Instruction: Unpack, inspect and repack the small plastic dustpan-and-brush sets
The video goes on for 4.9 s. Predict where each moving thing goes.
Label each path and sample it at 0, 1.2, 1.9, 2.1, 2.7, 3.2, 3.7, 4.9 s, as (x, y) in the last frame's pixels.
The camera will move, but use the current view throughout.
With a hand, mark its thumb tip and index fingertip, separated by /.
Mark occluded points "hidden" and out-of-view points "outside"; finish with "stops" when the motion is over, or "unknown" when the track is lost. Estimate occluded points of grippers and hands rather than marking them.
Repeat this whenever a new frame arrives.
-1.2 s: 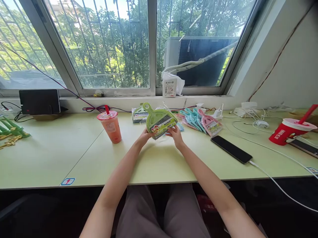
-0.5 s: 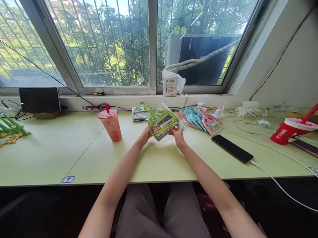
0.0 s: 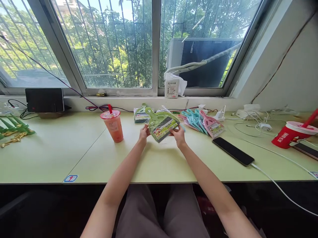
small green dustpan: (161, 122) (169, 121) (184, 114) (179, 114) (161, 122) (138, 116) (165, 127) (150, 147)
green brush with gray bristles: (163, 125) (173, 124) (186, 119) (181, 118) (164, 127) (144, 121) (165, 128) (192, 157)
yellow-green label card: (164, 128) (176, 123) (190, 119) (186, 119) (170, 126) (143, 165) stops
clear plastic bag: (161, 122) (148, 133) (137, 122) (136, 123) (133, 124) stops
left hand: (147, 122)/(151, 125) (136, 123)/(136, 125) (138, 126)/(130, 123) unknown
right hand: (168, 128)/(173, 125) (179, 123)/(181, 123) (194, 120)/(194, 122) (189, 120)/(190, 122) (171, 127)/(172, 127) (163, 133)/(164, 124) (165, 132)/(169, 128) (183, 149)/(188, 149)

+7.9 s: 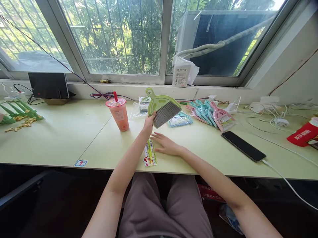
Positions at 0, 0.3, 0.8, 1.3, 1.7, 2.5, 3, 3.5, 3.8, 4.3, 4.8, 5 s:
small green dustpan: (160, 105) (159, 105) (156, 107) (156, 105) (162, 107) (169, 112) (171, 112) (168, 111) (169, 113) (174, 111) (176, 114) (176, 114)
green brush with gray bristles: (163, 110) (163, 111) (159, 111) (160, 111) (165, 113) (173, 116) (174, 116) (170, 114) (172, 116) (176, 115) (179, 116) (178, 116)
yellow-green label card: (150, 153) (159, 156) (174, 159) (173, 158) (172, 153) (177, 124) (178, 124) (174, 120) (176, 121) (180, 119) stops
clear plastic bag: (139, 112) (139, 112) (139, 112) (139, 112) (139, 112) (139, 112) (139, 112) (139, 112) (139, 112) (139, 112) (144, 122) (144, 121)
left hand: (157, 111)/(155, 110) (155, 111)/(154, 110) (153, 111)/(150, 110) (151, 113)/(150, 111) (158, 114)/(156, 113) (169, 119)/(162, 112) (174, 127)/(166, 116) (172, 124)/(164, 114) (174, 126)/(166, 114) (160, 115)/(158, 109) (145, 122)/(148, 121) (152, 121)/(152, 118)
right hand: (154, 148)/(149, 140) (157, 147)/(153, 145) (161, 147)/(159, 146) (166, 149)/(164, 144) (166, 146)/(166, 142) (183, 118)/(188, 113) (184, 117)/(189, 114) (178, 120)/(179, 117) (179, 120)/(180, 119) (182, 120)/(182, 118) (185, 120)/(186, 119) (184, 121)/(185, 120)

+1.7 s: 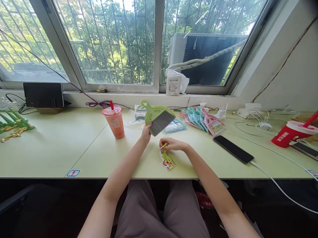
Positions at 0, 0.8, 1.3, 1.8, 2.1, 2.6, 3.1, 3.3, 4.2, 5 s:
small green dustpan: (157, 114) (163, 118) (165, 118) (162, 118) (164, 120) (168, 118) (170, 120) (170, 120) (169, 126) (169, 128)
green brush with gray bristles: (160, 120) (167, 122) (168, 122) (164, 121) (166, 122) (170, 121) (173, 123) (172, 122) (171, 126) (171, 129)
yellow-green label card: (167, 158) (171, 130) (172, 130) (168, 126) (170, 127) (174, 125) (176, 126) (176, 126) (175, 127) (175, 129)
clear plastic bag: (135, 120) (135, 120) (135, 120) (135, 120) (135, 120) (135, 120) (140, 129) stops
left hand: (153, 120)/(151, 120) (163, 125)/(157, 119) (168, 132)/(161, 122) (166, 130)/(159, 121) (168, 132)/(161, 121) (155, 121)/(153, 116) (141, 129)/(144, 128) (148, 128)/(148, 125) (150, 133)/(153, 128) (148, 127)/(151, 125)
right hand: (161, 152)/(161, 148) (176, 124)/(181, 120) (178, 123)/(182, 120) (172, 126)/(173, 123) (173, 126)/(174, 125) (175, 126)/(176, 124) (178, 126)/(180, 125) (178, 127)/(179, 126) (177, 128)/(177, 127) (177, 129)/(177, 128)

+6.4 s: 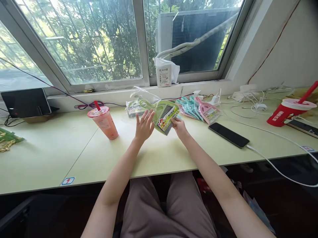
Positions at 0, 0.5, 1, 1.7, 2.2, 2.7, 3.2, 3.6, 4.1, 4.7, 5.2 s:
small green dustpan: (163, 113) (161, 113) (162, 113) (157, 120) (158, 118) (165, 115) (165, 111) (148, 139) (150, 143) stops
green brush with gray bristles: (166, 115) (164, 115) (164, 115) (161, 121) (162, 120) (169, 117) (169, 114) (151, 138) (154, 142) stops
yellow-green label card: (168, 118) (168, 118) (168, 118) (165, 122) (165, 120) (172, 118) (173, 114) (156, 137) (157, 140) stops
clear plastic bag: (145, 101) (151, 103) (158, 103) (133, 103) (134, 100) (136, 104) (127, 101) (124, 99) (134, 101) (148, 107) (152, 108)
left hand: (153, 124)/(155, 113) (147, 119)/(133, 111) (153, 118)/(154, 114) (125, 114)/(129, 111) (138, 114)/(126, 108) (131, 116)/(124, 110) (121, 120)/(117, 116) (117, 118)/(113, 115) (125, 116)/(123, 115) (139, 113)/(137, 113) (139, 114)/(138, 113)
right hand: (169, 119)/(169, 118) (169, 119)/(169, 118) (169, 119)/(170, 119) (167, 121)/(167, 120) (168, 120)/(168, 120) (174, 118)/(174, 118) (176, 114)/(174, 115) (157, 134)/(157, 134) (158, 136)/(161, 134) (161, 126)/(159, 123) (163, 125)/(160, 120)

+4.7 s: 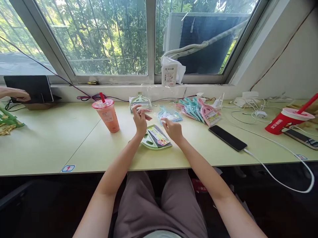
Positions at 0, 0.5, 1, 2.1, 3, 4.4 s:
clear plastic bag: (153, 102) (156, 104) (154, 105) (158, 117) (161, 118) (135, 121)
left hand: (144, 107)/(142, 107) (144, 108)/(143, 107) (141, 109)/(138, 107) (147, 115)/(147, 117) (156, 123)/(153, 122) (154, 129)/(153, 126)
right hand: (163, 122)/(162, 119) (166, 121)/(162, 117) (166, 121)/(164, 119) (164, 121)/(163, 124) (170, 119)/(169, 121) (158, 133)/(157, 134)

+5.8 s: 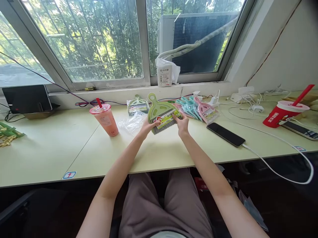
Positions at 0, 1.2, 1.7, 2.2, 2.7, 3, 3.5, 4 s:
left hand: (159, 120)/(156, 114) (158, 123)/(155, 113) (159, 123)/(155, 113) (157, 121)/(153, 111) (154, 120)/(152, 113) (151, 116)/(150, 113) (152, 115)/(152, 112) (154, 120)/(151, 111)
right hand: (172, 113)/(174, 111) (167, 115)/(174, 107) (171, 113)/(178, 106) (162, 119)/(161, 118) stops

